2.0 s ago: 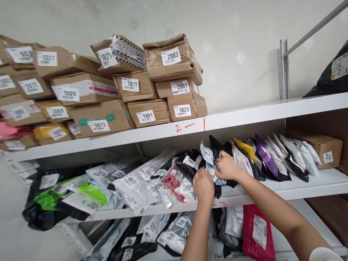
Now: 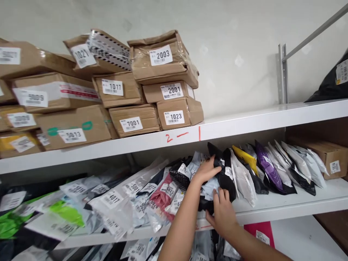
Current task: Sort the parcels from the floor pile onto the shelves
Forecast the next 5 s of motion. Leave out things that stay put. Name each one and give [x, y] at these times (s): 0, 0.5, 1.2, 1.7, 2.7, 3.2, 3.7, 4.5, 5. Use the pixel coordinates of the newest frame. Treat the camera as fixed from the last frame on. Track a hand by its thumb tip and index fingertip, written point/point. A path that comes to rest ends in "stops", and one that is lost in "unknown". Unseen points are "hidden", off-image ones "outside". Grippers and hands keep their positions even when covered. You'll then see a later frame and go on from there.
yellow mailer: [246, 157] [246, 157] [246, 157] [247, 154] hidden hidden [264, 146] stops
gray and black mailer labeled 2003: hidden hidden hidden hidden hidden [252, 170] hidden hidden [260, 168]
small brown cardboard box: [330, 158] [330, 158] [330, 158] [330, 158] [330, 158] [330, 158] [330, 158] [324, 149] [312, 146]
left hand: [219, 166]/[217, 153] [215, 167]/[217, 168] [226, 166]/[222, 157] [256, 169]/[250, 150] unknown
right hand: [211, 209]/[212, 191] [210, 209]/[210, 186] [212, 215]/[207, 194] [238, 190]/[245, 171] [258, 198]/[252, 178] [251, 195]/[249, 174] [281, 185]/[294, 165] [334, 148]/[340, 139] [315, 154]/[320, 146]

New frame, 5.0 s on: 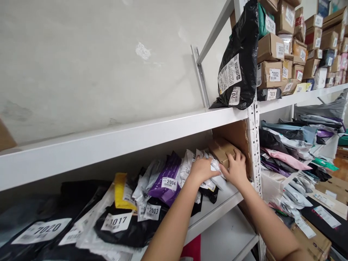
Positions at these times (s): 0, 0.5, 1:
left hand: [218, 174]/[210, 163] [221, 173]/[217, 163] [218, 172]/[219, 169]
right hand: [221, 165]/[226, 154] [223, 162]/[226, 153] [222, 163]/[217, 158]

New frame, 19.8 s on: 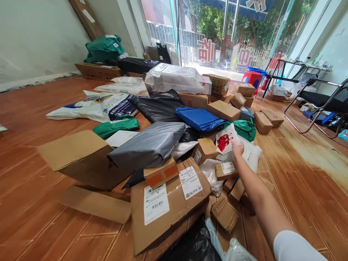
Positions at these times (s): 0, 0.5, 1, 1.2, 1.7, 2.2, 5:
white mailer with red print: [227, 140] [215, 153] outside hidden outside outside hidden
large white padded mailer: [250, 154] [250, 154] [250, 154] [250, 154] [250, 154] [250, 154] outside
right hand: [231, 140]/[232, 140] [212, 167]/[209, 163] outside unknown

